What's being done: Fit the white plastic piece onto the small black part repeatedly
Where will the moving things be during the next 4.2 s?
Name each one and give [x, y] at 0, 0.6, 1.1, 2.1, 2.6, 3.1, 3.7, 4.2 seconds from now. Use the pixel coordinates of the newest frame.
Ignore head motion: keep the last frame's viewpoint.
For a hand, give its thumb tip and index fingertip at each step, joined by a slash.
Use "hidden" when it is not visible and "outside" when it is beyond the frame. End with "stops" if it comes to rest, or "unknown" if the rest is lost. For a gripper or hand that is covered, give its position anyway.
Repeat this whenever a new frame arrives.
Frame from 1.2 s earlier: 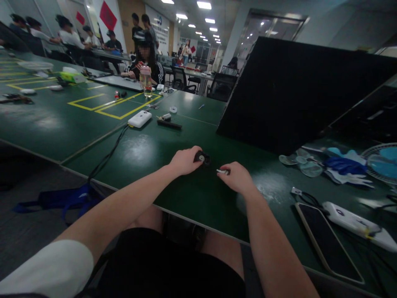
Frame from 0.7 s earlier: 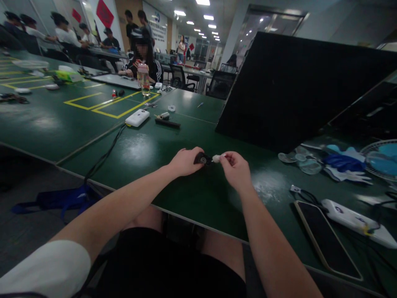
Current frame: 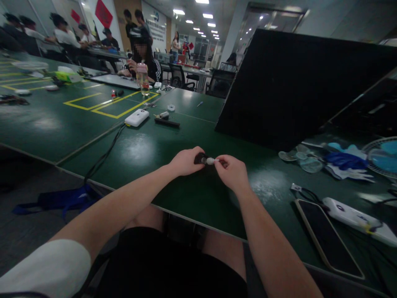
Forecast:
small black plastic housing: [202, 159] [202, 160] [202, 161] [150, 141] [133, 139] [171, 144] [217, 151] [198, 144]
white plastic piece with pointed tip: [211, 161] [212, 162] [212, 164] [158, 140] [151, 141] hidden hidden [222, 161]
small white round gear: [203, 161] [203, 161] [204, 162] [151, 141] [142, 147] stops
left hand: [203, 165]/[203, 154] [203, 165]/[204, 155] [204, 167]/[205, 156] [154, 146]/[149, 136] [135, 142]/[134, 132] unknown
right hand: [216, 161]/[215, 161] [215, 162]/[214, 162] [214, 156]/[221, 172] [228, 152]/[225, 168] [228, 154]/[226, 168] [229, 153]/[225, 167] [219, 168]/[221, 160] [219, 161]/[216, 158]

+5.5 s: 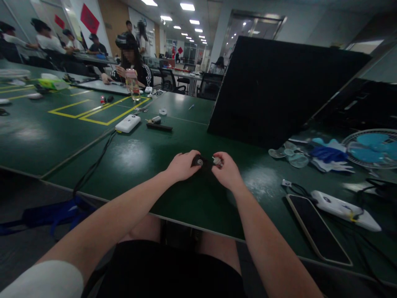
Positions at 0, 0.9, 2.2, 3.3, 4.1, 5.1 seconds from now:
small black plastic housing: [198, 161] [197, 162] [134, 143] [211, 151] [192, 155] [197, 161]
white plastic piece with pointed tip: [217, 161] [205, 163] [145, 148] hidden hidden [211, 167]
left hand: [200, 166]/[201, 155] [200, 167]/[200, 157] [131, 145]/[134, 138] [213, 151]/[208, 149] [193, 160]/[193, 148] [196, 165]/[197, 155]
right hand: [213, 166]/[212, 155] [207, 162]/[208, 158] [219, 156]/[218, 165] [207, 173]/[210, 164] [207, 166]/[209, 165] [207, 170]/[205, 163]

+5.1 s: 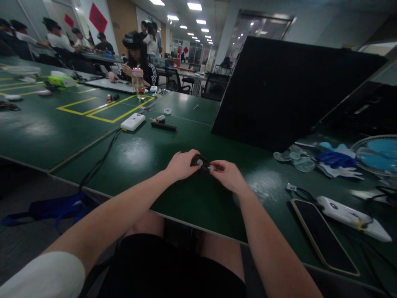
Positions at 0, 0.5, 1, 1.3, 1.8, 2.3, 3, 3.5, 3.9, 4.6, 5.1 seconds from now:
small black plastic housing: [200, 161] [199, 161] [199, 162] [199, 163] [199, 162] [196, 162] [147, 145] [138, 135] [177, 135] [202, 146] [201, 150]
white plastic piece with pointed tip: [215, 168] [218, 166] [209, 164] [207, 166] [209, 166] [207, 165] [153, 147] [160, 148] [182, 155] [209, 163] [225, 165]
small white round gear: [200, 162] [199, 161] [201, 164] [201, 164] [201, 164] [199, 163] [172, 157] [153, 153] stops
left hand: [200, 166]/[201, 155] [198, 165]/[199, 155] [201, 168]/[202, 157] [201, 169]/[202, 158] [201, 169]/[201, 158] [197, 168]/[199, 156] [146, 150]/[151, 142] [140, 136]/[131, 132] [183, 138]/[179, 134] [208, 146]/[207, 145] [203, 155]/[198, 145]
right hand: [211, 171]/[209, 164] [213, 169]/[213, 164] [211, 165]/[210, 162] [209, 162]/[212, 170] [221, 154]/[220, 170] [217, 159]/[220, 171] [216, 162]/[218, 171] [226, 156]/[223, 168] [229, 155]/[223, 167] [208, 170]/[214, 159] [223, 168]/[223, 158]

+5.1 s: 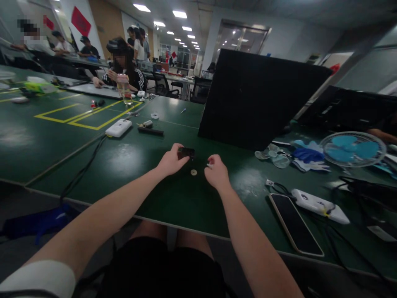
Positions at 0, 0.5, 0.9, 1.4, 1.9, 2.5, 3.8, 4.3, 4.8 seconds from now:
small black plastic housing: [185, 153] [186, 160] [189, 165] [190, 167] [190, 165] [188, 166] [188, 166] [139, 145] [117, 138]
white plastic piece with pointed tip: [209, 166] [202, 173] [204, 169] [206, 169] [212, 163] [197, 168] [198, 167] [147, 145] [146, 151]
small white round gear: [194, 172] [195, 172] [193, 164] [193, 169] [192, 166] [191, 167] [191, 166] [163, 163] [137, 159]
left hand: [187, 157]/[183, 148] [184, 164]/[185, 153] [190, 171]/[192, 160] [191, 172]/[193, 162] [191, 171]/[192, 161] [193, 172]/[191, 163] [192, 171]/[189, 161] [139, 150]/[139, 139] [120, 141]/[110, 134]
right hand: [206, 168]/[206, 159] [194, 174]/[195, 172] [195, 167]/[195, 167] [199, 166]/[197, 163] [203, 161]/[204, 159] [197, 162]/[196, 164] [209, 152]/[207, 169] [208, 156]/[206, 169] [207, 156]/[206, 169]

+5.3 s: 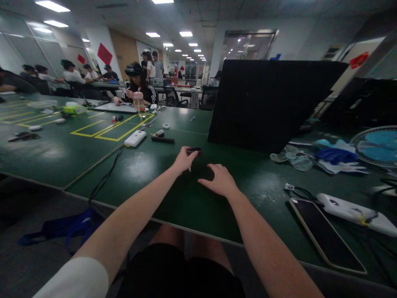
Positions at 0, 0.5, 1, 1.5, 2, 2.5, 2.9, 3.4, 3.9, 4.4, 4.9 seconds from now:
small black plastic housing: [194, 151] [187, 154] [193, 162] [195, 167] [196, 170] [195, 171] [195, 170] [195, 170] [196, 171] [195, 167] [191, 165]
white plastic piece with pointed tip: [189, 168] [214, 176] [218, 177] [220, 169] [211, 172] [212, 174] [213, 173] [214, 172] [214, 171] [207, 170] [203, 175]
small white round gear: [180, 172] [209, 178] [210, 173] [211, 168] [201, 172] [200, 170] [200, 171] [199, 171] [198, 172] [195, 168] [191, 165]
left hand: [198, 152]/[192, 148] [189, 156]/[185, 149] [194, 166]/[192, 157] [196, 172]/[196, 162] [198, 177]/[199, 167] [198, 177]/[199, 166] [198, 176]/[199, 166] [197, 177]/[199, 166] [197, 177]/[199, 166] [195, 172]/[194, 162] [192, 168]/[190, 158]
right hand: [200, 179]/[207, 166] [204, 181]/[208, 174] [210, 178]/[212, 176] [211, 169]/[211, 167] [203, 171]/[201, 166] [205, 171]/[202, 170] [200, 174]/[200, 176] [202, 172]/[202, 179] [207, 170]/[208, 169] [207, 177]/[205, 171] [203, 175]/[200, 171]

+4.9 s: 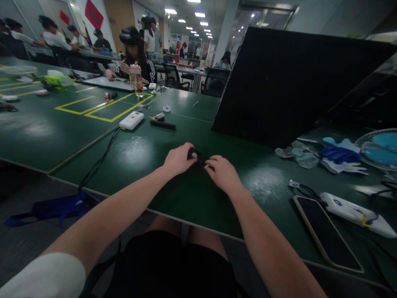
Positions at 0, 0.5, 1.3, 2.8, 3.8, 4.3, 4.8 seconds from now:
small black plastic housing: [195, 155] [200, 158] [198, 159] [177, 150] [119, 137] [169, 130] [202, 143]
white plastic piece with pointed tip: [208, 166] [230, 158] [207, 161] [187, 150] [145, 143] hidden hidden
small white round gear: [194, 155] [199, 158] [199, 160] [180, 151] [142, 153] hidden hidden
left hand: [196, 158]/[194, 148] [199, 164]/[200, 152] [200, 165]/[200, 154] [182, 157]/[178, 146] [123, 140]/[115, 132] [173, 134]/[166, 130] [203, 140]/[200, 140]
right hand: [207, 167]/[204, 162] [221, 155]/[222, 157] [210, 162]/[209, 162] [230, 151]/[227, 166] [230, 154]/[226, 169] [225, 155]/[221, 167] [196, 166]/[203, 158]

